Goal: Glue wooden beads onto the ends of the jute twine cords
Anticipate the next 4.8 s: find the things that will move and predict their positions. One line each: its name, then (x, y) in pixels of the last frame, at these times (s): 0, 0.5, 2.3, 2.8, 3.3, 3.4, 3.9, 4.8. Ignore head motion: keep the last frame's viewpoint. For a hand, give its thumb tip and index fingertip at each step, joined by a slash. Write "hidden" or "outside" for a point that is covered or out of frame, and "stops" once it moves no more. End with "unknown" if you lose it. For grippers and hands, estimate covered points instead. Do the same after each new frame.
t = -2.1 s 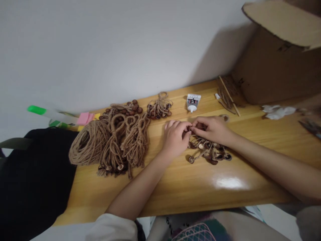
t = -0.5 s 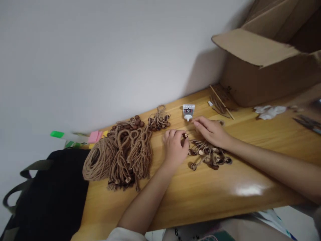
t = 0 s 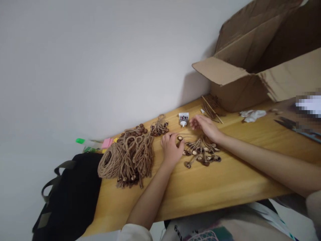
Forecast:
right hand: (194, 115)/(190, 123) (190, 137)/(186, 140) unknown

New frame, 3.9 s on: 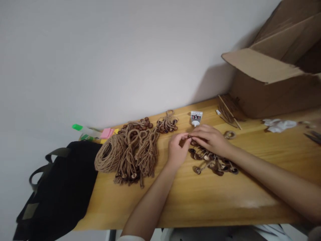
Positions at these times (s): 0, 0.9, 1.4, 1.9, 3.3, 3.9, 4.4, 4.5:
small white and black glue tube: (196, 118) (193, 115) (192, 116) (198, 120) (200, 132) (201, 131) (204, 129) (204, 129)
dark brown wooden bead: (188, 137) (187, 137) (186, 137) (187, 138) hidden hidden (181, 139) (181, 139)
left hand: (189, 139)/(189, 135) (188, 140)/(188, 136) (188, 140)/(188, 137) (188, 140)/(189, 137) (194, 145)/(197, 141) (193, 144)/(192, 139) (183, 142)/(179, 137) (183, 142)/(180, 136)
right hand: (193, 138)/(187, 137) (191, 118)/(201, 115) (192, 115)/(195, 114) (195, 113)/(195, 117) (196, 114)/(204, 128) (197, 112)/(203, 125) (199, 114)/(202, 124) (199, 113)/(202, 124)

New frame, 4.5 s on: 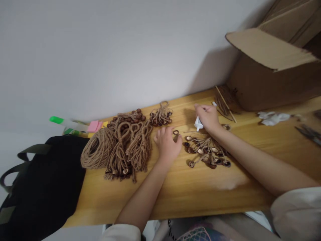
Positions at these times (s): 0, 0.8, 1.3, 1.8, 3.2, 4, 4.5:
small white and black glue tube: (199, 123) (198, 123) (194, 129) (192, 132) stops
dark brown wooden bead: (176, 133) (187, 137) (190, 139) stops
left hand: (178, 136)/(175, 130) (189, 139)/(189, 136) (192, 142)/(191, 138) stops
right hand: (195, 105)/(198, 117) (194, 106)/(198, 117) (191, 108)/(201, 123) (188, 115)/(198, 127) (186, 118)/(193, 128) (184, 119)/(194, 129) (186, 118)/(196, 129)

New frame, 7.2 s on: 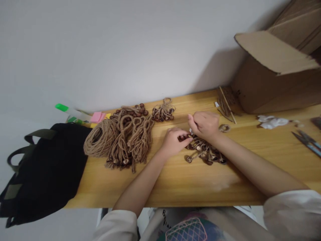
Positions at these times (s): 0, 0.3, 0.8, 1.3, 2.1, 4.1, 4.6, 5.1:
small white and black glue tube: (191, 131) (191, 131) (190, 132) (191, 132) (201, 116) (201, 112) stops
dark brown wooden bead: (189, 136) (188, 136) (188, 136) (188, 136) (189, 135) (188, 134) (189, 135) (182, 127)
left hand: (192, 139)/(190, 139) (192, 139)/(190, 139) (191, 139)/(188, 140) (192, 139)/(189, 140) (191, 138)/(192, 134) (191, 137)/(191, 133) (191, 136)/(191, 133) (184, 130)/(183, 126)
right hand: (188, 116)/(196, 126) (188, 116)/(197, 127) (186, 117)/(195, 127) (188, 116)/(196, 127) (199, 97)/(203, 111) unknown

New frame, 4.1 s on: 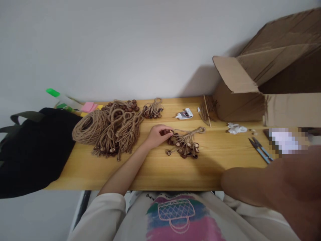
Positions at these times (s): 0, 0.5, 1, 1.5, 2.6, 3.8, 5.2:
dark brown wooden bead: (171, 131) (171, 132) (166, 125) (165, 124) (167, 123) (168, 123) (171, 124)
left hand: (172, 134)/(174, 131) (172, 133)/(174, 130) (168, 127)/(168, 124) (167, 126)/(167, 122) (168, 126)/(169, 123) (168, 126)/(171, 121) (170, 127)/(173, 123)

